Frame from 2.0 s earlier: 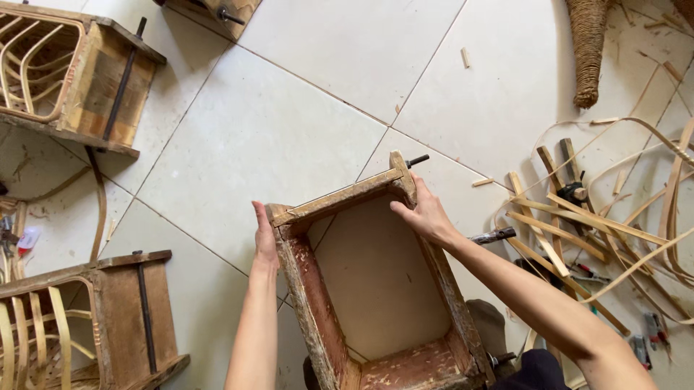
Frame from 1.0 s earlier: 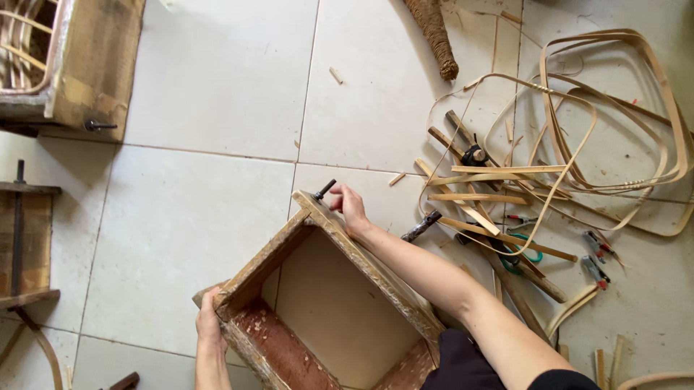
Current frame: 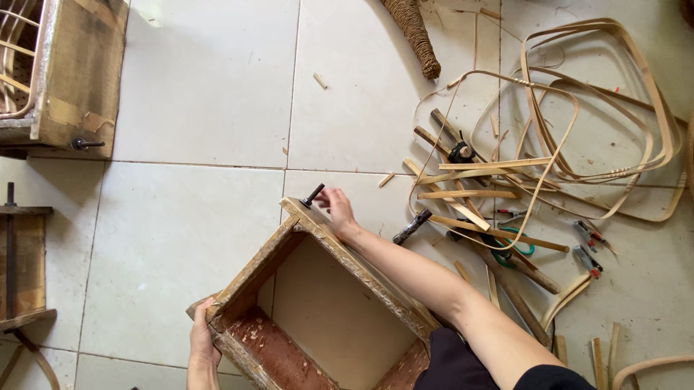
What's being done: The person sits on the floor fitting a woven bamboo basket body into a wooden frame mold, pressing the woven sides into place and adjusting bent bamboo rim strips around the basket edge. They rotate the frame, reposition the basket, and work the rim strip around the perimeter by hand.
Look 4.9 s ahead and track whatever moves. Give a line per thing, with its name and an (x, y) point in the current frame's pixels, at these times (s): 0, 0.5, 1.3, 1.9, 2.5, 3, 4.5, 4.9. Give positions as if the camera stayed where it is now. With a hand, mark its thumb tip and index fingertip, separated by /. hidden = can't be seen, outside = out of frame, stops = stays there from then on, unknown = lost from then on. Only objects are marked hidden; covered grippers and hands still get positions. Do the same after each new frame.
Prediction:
empty wooden frame mold: (314, 312) (314, 313) (325, 309) (336, 295) (338, 289) (283, 252) (253, 251) (252, 251)
left hand: (207, 298)/(222, 294) (207, 298)/(221, 294) (211, 295)/(226, 291) (219, 273)/(233, 272) (330, 374)/(303, 352) (274, 325)/(255, 312) (296, 375)/(285, 367) (289, 371)/(281, 369)
right hand: (326, 180)/(314, 189) (327, 182)/(314, 187) (300, 193)/(304, 190) (300, 182)/(299, 174) (420, 277)/(411, 248) (363, 247)/(349, 207) (408, 250)/(392, 252) (412, 257)/(394, 258)

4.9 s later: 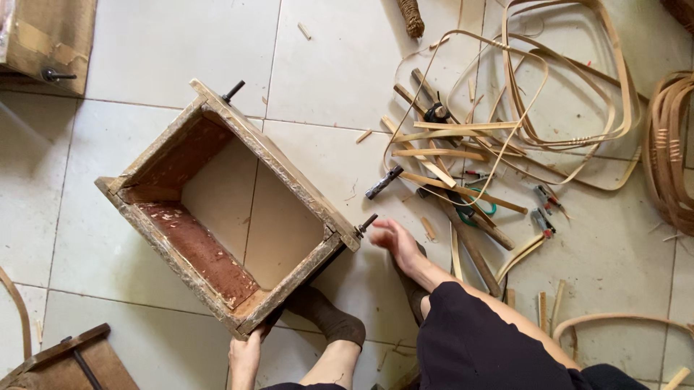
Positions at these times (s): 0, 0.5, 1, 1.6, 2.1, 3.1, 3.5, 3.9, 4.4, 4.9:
empty wooden frame mold: (230, 208) (230, 208) (230, 208) (224, 215) (224, 214) (225, 213) (219, 225) (224, 212) (223, 209) (233, 203)
left hand: (260, 323)/(253, 322) (260, 325)/(254, 324) (260, 325)/(255, 322) (260, 317)/(252, 305) unknown
right hand: (386, 220)/(368, 221) (386, 220)/(368, 225) (385, 222)/(366, 226) (383, 222)/(365, 226) (381, 224)/(365, 227) (379, 222)/(367, 222) (380, 229)/(367, 227) (374, 229)/(361, 227) (378, 224)/(367, 223) (381, 216)/(368, 212)

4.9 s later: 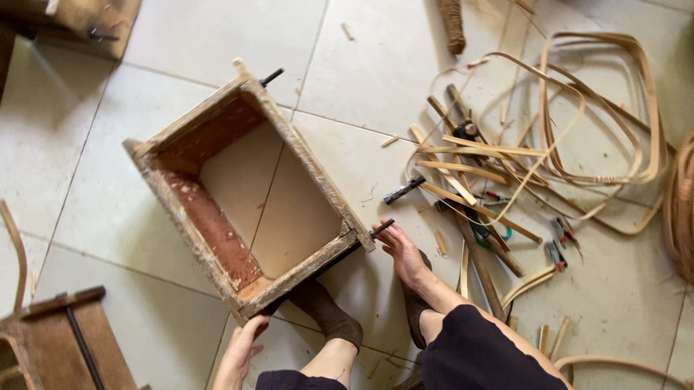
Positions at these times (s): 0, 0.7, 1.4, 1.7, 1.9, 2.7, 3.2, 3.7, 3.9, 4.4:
empty wooden frame mold: (249, 193) (258, 188) (264, 179) (263, 185) (260, 189) (255, 195) (264, 189) (273, 188) (307, 220) (315, 218)
dark metal socket wrench: (403, 191) (403, 191) (403, 191) (399, 183) (407, 201) (389, 230) (396, 214) (399, 222) (429, 241) (434, 234)
left hand: (263, 316)/(269, 315) (269, 304)/(273, 307) (278, 297)/(280, 308) (276, 305)/(278, 309) (273, 311)/(274, 313) (270, 321)/(272, 316) (278, 312)/(280, 311) (286, 317)/(290, 317) (313, 341)/(316, 333) (321, 328)/(320, 317)
right hand: (395, 229)/(382, 224) (391, 227)/(385, 220) (378, 214)/(381, 213) (400, 189)/(386, 181) (408, 204)/(393, 198) (388, 238)/(372, 227) (380, 236)/(377, 228) (384, 237)/(385, 230) (411, 255)/(402, 248) (416, 250)/(409, 245)

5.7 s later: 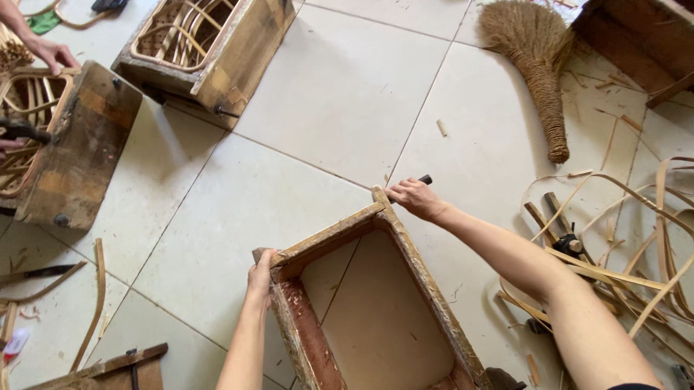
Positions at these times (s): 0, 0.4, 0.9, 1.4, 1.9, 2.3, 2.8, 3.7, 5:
dark metal socket wrench: (414, 185) (415, 183) (416, 182) (418, 183) (408, 183) (419, 182) (418, 184) (492, 231) (506, 378)
left hand: (274, 246)/(283, 254) (278, 246)/(287, 252) (279, 241)/(290, 247) (279, 243)/(289, 249) (280, 245)/(289, 249) (279, 243)/(289, 249) (276, 248)/(286, 253) (278, 241)/(288, 247) (303, 238)/(274, 220)
right hand: (391, 194)/(376, 185) (388, 196)/(386, 195) (386, 197)/(382, 189) (382, 207)/(384, 202) (387, 209)/(385, 204) (384, 204)/(384, 201) (386, 204)/(385, 200) (460, 235)/(461, 233) outside/(495, 389)

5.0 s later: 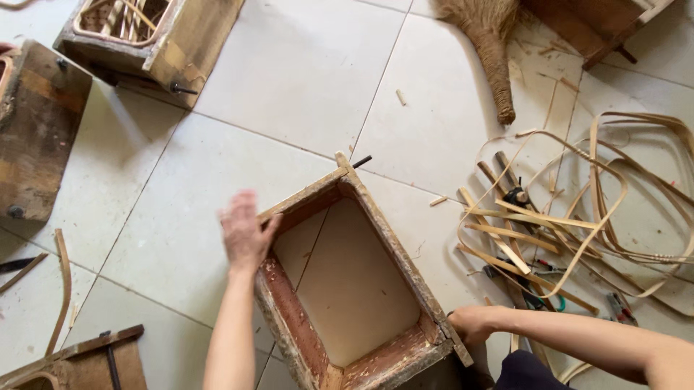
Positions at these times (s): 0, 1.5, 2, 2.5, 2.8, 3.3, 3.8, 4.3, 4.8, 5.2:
empty wooden frame mold: (349, 282) hidden hidden (350, 291) (334, 304) (341, 337) (319, 311) (321, 304) (318, 324) (318, 324)
dark metal socket wrench: (468, 322) (496, 339) (495, 265) stops
bamboo rim hoop: hidden outside outside outside (620, 207) (488, 172) (336, 267) (333, 271) (334, 279) (331, 283)
bamboo rim hoop: hidden hidden outside outside (621, 204) (547, 202) stops
right hand: (467, 341)/(461, 335) (460, 329)/(460, 307) outside outside (592, 275)/(576, 262) (486, 269)/(476, 253) (405, 311)/(387, 308) (401, 312)/(388, 305) (433, 261)/(424, 228) (432, 261)/(417, 234)

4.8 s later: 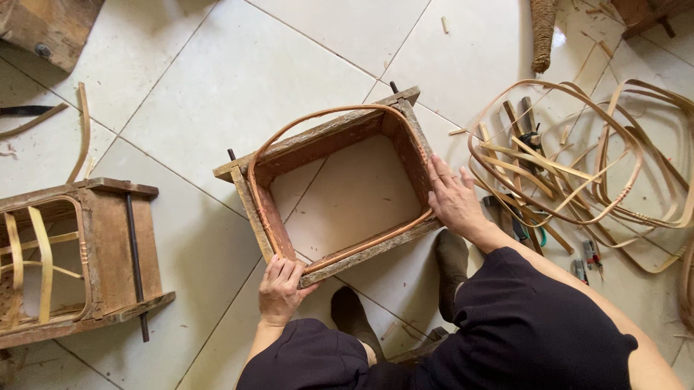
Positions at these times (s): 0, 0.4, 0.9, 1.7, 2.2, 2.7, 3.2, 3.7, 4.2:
bamboo rim hoop: (342, 186) (339, 188) (342, 194) (346, 202) (343, 205) (341, 207) (348, 207) (343, 209) (345, 212)
left hand: (317, 281)/(300, 264) (317, 279)/(302, 265) (316, 282)/(301, 268) (330, 283)/(312, 273) (334, 292)/(313, 280) (309, 273)/(296, 270) (268, 204)/(252, 211) (320, 160)/(319, 156) (336, 170)/(327, 165)
right hand: (433, 196)/(433, 163) (433, 194)/(426, 164) (445, 219)/(433, 211) (443, 239)/(444, 221) (367, 149)/(345, 138) (327, 156)/(306, 145) (342, 173)/(321, 166) (335, 167)/(324, 154) (398, 131)/(372, 108)

